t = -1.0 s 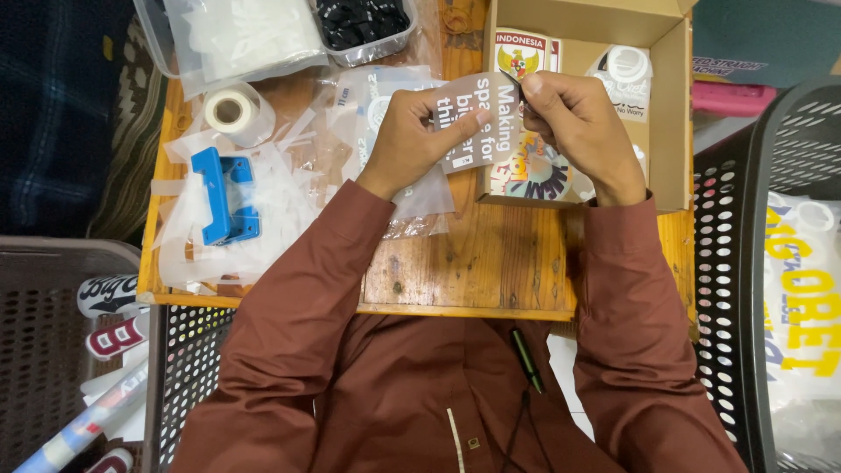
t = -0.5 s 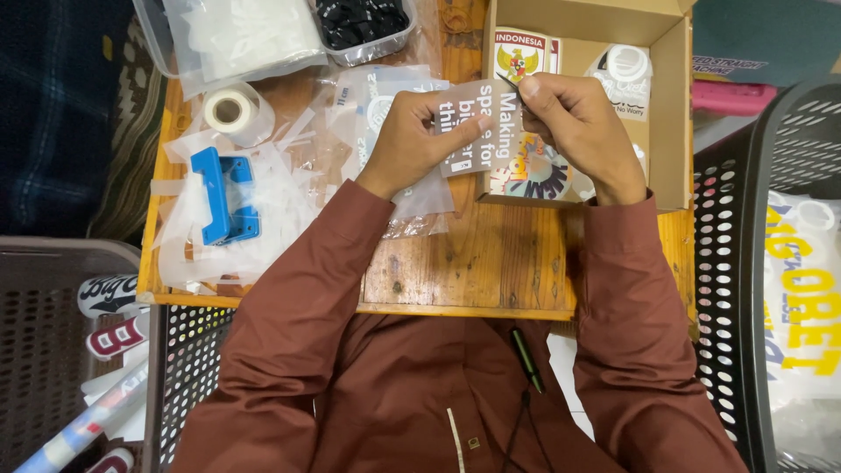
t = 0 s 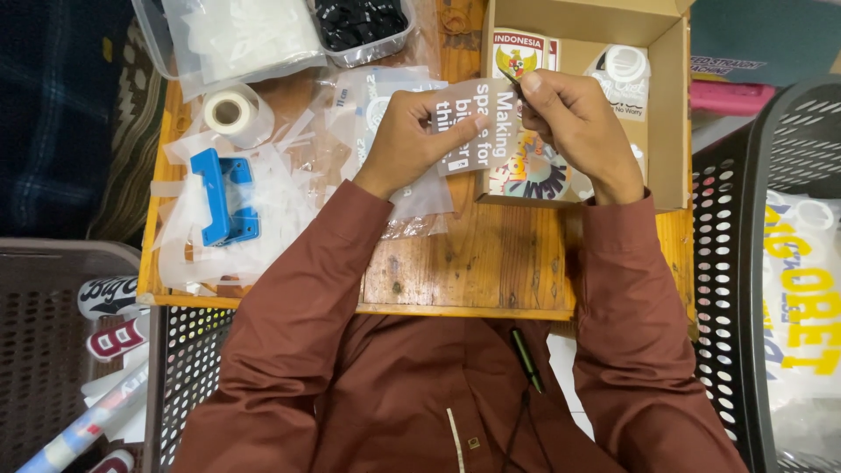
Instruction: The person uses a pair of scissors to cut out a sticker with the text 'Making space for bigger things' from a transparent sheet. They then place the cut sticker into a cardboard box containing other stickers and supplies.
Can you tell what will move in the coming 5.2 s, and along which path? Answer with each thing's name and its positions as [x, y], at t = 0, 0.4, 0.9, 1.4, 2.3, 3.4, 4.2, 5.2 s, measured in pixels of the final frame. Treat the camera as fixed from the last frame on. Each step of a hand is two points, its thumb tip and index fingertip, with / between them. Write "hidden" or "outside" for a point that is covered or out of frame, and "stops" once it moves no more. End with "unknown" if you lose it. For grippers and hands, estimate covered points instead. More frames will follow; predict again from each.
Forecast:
transparent 'Making space for bigger things' sticker: [474, 125] [468, 112] [474, 104] [491, 79] [488, 76] [616, 37] [665, 57] [641, 62]
small pink-handled snip scissors: [519, 87] [539, 78] [547, 81] [562, 70] [564, 69] [733, 42] hidden [738, 53]
transparent 'Making space for bigger things' sticker: hidden hidden hidden hidden hidden [420, 116] [420, 116] [401, 103]
left hand: [484, 122]/[486, 112] [478, 109]/[481, 98] [462, 92]/[462, 81] [451, 81]/[455, 78] [450, 78]/[451, 71] [361, 39]/[414, 88] [410, 159]/[398, 82] [400, 122]/[400, 51]
right hand: [528, 78]/[549, 122] [519, 81]/[509, 98] [506, 97]/[517, 106] [518, 79]/[532, 89] [522, 75]/[530, 84] [671, 34]/[687, 64] [746, 37]/[764, 74] [687, 37]/[722, 56]

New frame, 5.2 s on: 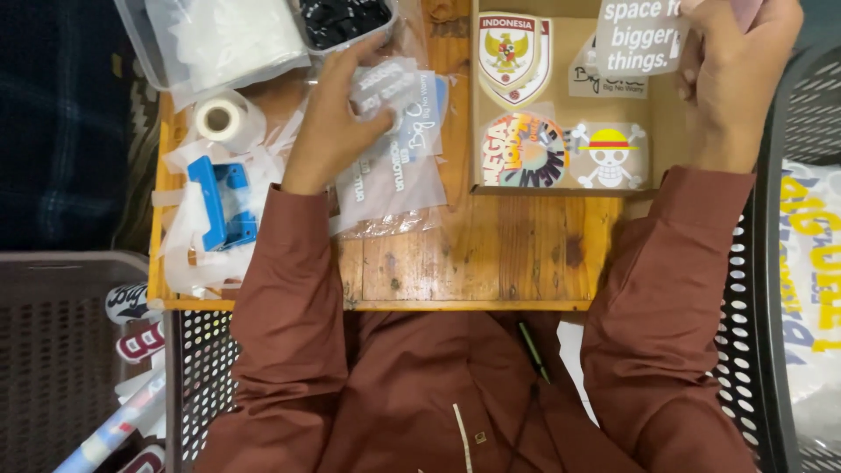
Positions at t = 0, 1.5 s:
transparent 'Making space for bigger things' sticker: [640, 30] [618, 34]
small pink-handled snip scissors: [745, 12] outside
transparent 'Making space for bigger things' sticker: [382, 92] [353, 21]
left hand: [390, 112]/[384, 38] [344, 45]/[349, 38]
right hand: outside/[727, 16] [662, 9]/[682, 5]

